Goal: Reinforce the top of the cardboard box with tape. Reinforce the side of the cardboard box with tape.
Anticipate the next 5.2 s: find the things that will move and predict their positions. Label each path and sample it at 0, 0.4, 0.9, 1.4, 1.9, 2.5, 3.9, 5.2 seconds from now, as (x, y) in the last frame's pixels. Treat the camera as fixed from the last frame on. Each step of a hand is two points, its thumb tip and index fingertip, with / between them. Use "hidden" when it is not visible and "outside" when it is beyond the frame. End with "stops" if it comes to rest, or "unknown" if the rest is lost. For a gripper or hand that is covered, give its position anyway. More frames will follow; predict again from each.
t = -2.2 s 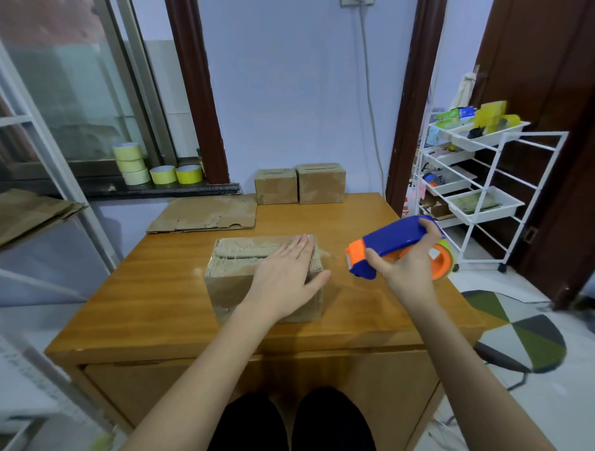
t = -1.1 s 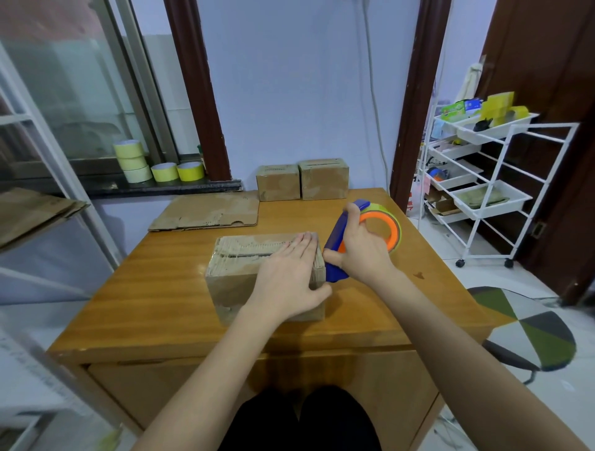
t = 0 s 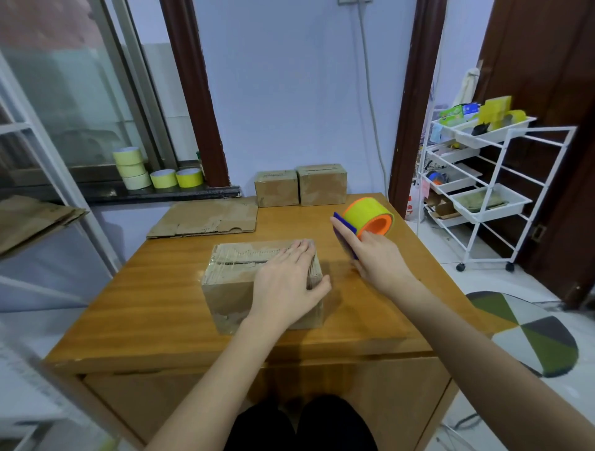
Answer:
brown cardboard box: (262, 283) (261, 283) (261, 286) (259, 293) (260, 292) (260, 293) (291, 277) (291, 273)
blue and orange tape dispenser with yellow tape roll: (363, 225) (360, 253) (379, 281) (385, 282) (385, 282) (385, 282) (385, 282) (402, 272)
left hand: (331, 266)/(316, 227) (330, 267)/(316, 228) (328, 267)/(315, 230) (317, 265)/(313, 235) (314, 263)/(312, 238) (310, 260)/(306, 231) (292, 267)/(267, 243) (392, 285)/(388, 278)
right hand: (356, 265)/(337, 214) (355, 281)/(343, 261) (383, 309)/(372, 278) (353, 286)/(353, 253) (322, 281)/(317, 280) (326, 259)/(319, 246) (315, 264)/(315, 253) (400, 307)/(400, 290)

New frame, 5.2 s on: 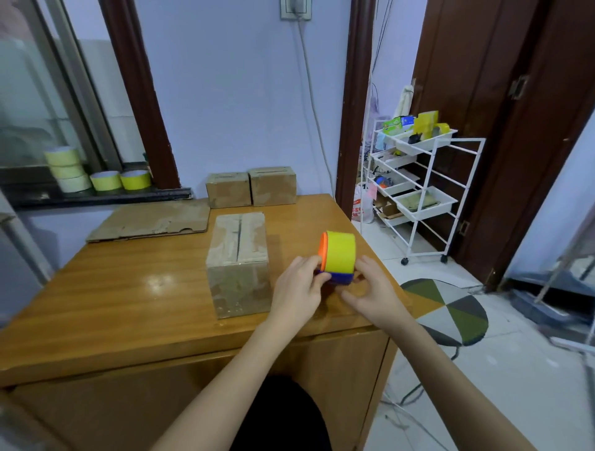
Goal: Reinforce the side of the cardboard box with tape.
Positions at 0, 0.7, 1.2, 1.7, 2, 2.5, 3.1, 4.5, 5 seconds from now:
blue and orange tape dispenser with yellow tape roll: (337, 258) (326, 260) (332, 226) (320, 231) (308, 233) (302, 232) (315, 223) (326, 238) (345, 236)
left hand: (327, 268)/(325, 263) (299, 194)/(318, 201) (268, 249)/(287, 261) (269, 249)/(285, 251) (263, 248)/(274, 254) (250, 255)/(257, 257) (217, 241)/(225, 266) (185, 235)/(177, 267) (176, 237)/(165, 270)
right hand: (334, 287)/(335, 273) (300, 280)/(303, 235) (317, 215)/(362, 177) (313, 217)/(324, 208) (285, 228)/(323, 211) (276, 230)/(319, 206) (297, 215)/(339, 199) (314, 229)/(349, 217) (328, 233)/(363, 215)

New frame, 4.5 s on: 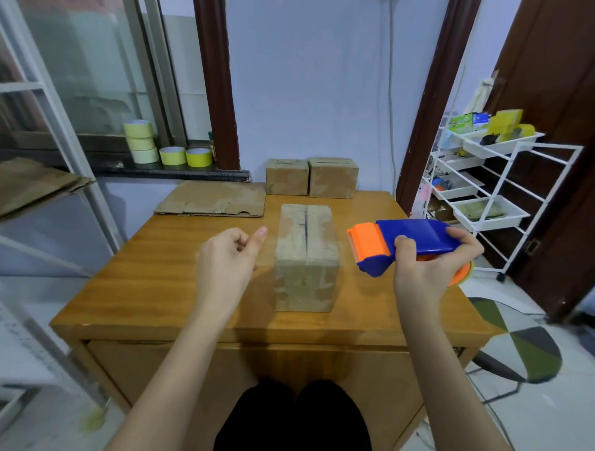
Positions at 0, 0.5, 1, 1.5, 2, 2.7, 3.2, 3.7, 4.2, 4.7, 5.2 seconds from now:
blue and orange tape dispenser with yellow tape roll: (410, 247) (436, 248) (426, 232) (418, 234) (397, 245) (394, 245) (394, 247) (391, 237) (388, 252) (375, 226) (376, 251)
left hand: (262, 224)/(251, 257) (252, 225)/(237, 256) (260, 226)/(244, 256) (261, 231)/(247, 265) (270, 248)/(268, 280) (263, 268)/(265, 282) (295, 280)/(266, 245) (315, 271)/(315, 249) (325, 265)/(322, 237) (328, 256)/(325, 228) (326, 257)/(324, 231)
right hand: (398, 235)/(445, 228) (418, 243)/(464, 228) (383, 241)/(424, 206) (379, 243)/(414, 210) (366, 251)/(395, 223) (358, 246)/(389, 221) (360, 247)/(389, 223) (355, 236)/(378, 212) (360, 244)/(374, 219) (357, 244)/(371, 194) (371, 277)/(380, 246)

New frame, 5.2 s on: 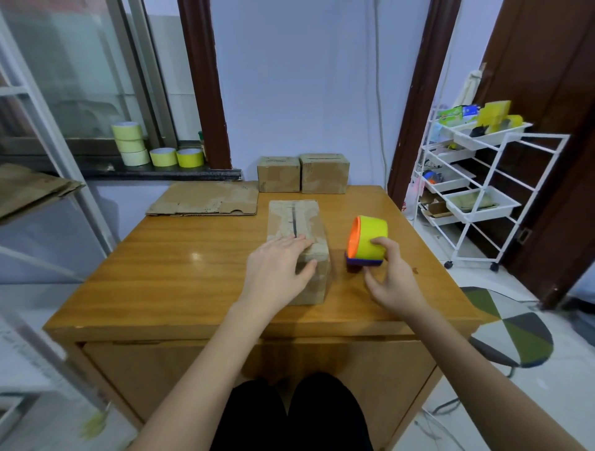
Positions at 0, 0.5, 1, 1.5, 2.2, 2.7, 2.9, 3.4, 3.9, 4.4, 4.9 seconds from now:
blue and orange tape dispenser with yellow tape roll: (366, 243) (378, 278) (370, 285) stops
left hand: (317, 251)/(315, 225) (318, 252)/(313, 231) (266, 240)/(266, 231) (262, 260)/(261, 237) (275, 269)/(279, 254) (278, 286)/(280, 257) (283, 248)/(276, 261) (283, 269)/(274, 253) (271, 264)/(280, 258) (279, 258)/(277, 262) (307, 284)/(309, 255)
right hand: (363, 269)/(370, 238) (388, 302)/(391, 258) (328, 251)/(330, 232) (340, 259)/(327, 236) (323, 269)/(316, 253) (325, 262)/(317, 258) (309, 251)/(320, 263) (310, 271)/(318, 259) (321, 264)/(315, 260) (325, 260)/(313, 256) (313, 217)/(299, 218)

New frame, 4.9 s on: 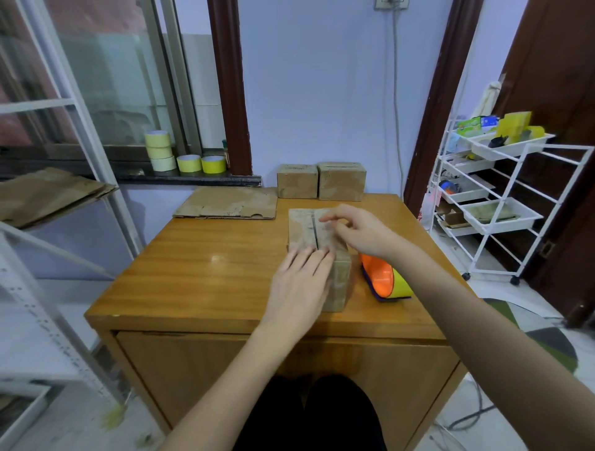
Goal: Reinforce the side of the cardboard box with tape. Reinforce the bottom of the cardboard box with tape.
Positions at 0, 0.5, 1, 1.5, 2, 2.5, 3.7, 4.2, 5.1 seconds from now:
brown cardboard box: (318, 259) (311, 261) (304, 269) (307, 266) (315, 262) (312, 258) stops
blue and orange tape dispenser with yellow tape roll: (386, 275) (386, 275) (386, 275) (386, 275) (386, 275) (386, 275) (418, 275) (488, 276) (451, 237)
left hand: (326, 283)/(328, 256) (317, 274)/(319, 257) (271, 257)/(265, 258) (274, 223)/(269, 213) (294, 211)/(288, 200) (306, 261)/(310, 233) (402, 294)/(392, 287) (419, 216)/(423, 226) (339, 229)/(371, 241)
right hand: (333, 221)/(319, 221) (288, 217)/(283, 213) (325, 225)/(325, 231) (328, 239)/(340, 234) (331, 240)/(333, 234) (328, 234)/(333, 233) (417, 304)/(421, 294) (415, 278)/(453, 211) (409, 214)/(457, 194)

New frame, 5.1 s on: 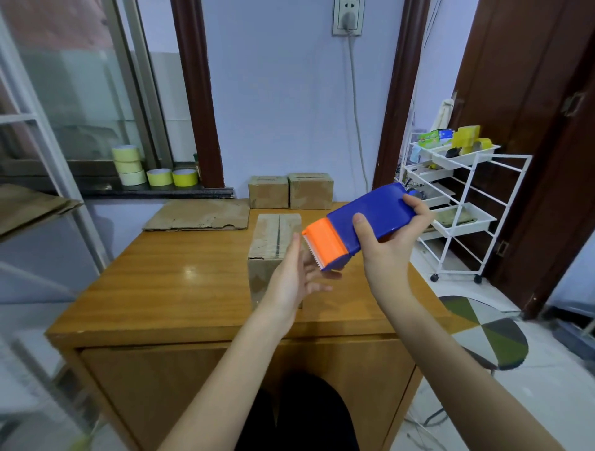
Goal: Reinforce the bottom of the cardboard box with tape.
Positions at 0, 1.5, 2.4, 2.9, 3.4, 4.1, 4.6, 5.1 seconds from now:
blue and orange tape dispenser with yellow tape roll: (363, 226) (338, 230) (328, 226) (356, 224) (350, 234) (378, 230) (375, 227) (356, 243)
left hand: (298, 232)/(330, 243) (300, 255)/(310, 265) (278, 242)/(289, 260) (233, 243)/(242, 272) (236, 235)/(237, 272) (219, 234)/(219, 273) (227, 236)/(222, 271) (245, 257)/(246, 288)
right hand: (357, 216)/(397, 197) (340, 220)/(375, 206) (314, 223)/(357, 205) (345, 217)/(390, 200) (332, 232)/(371, 208) (357, 232)/(390, 206) (347, 235)/(374, 202) (333, 249)/(356, 220)

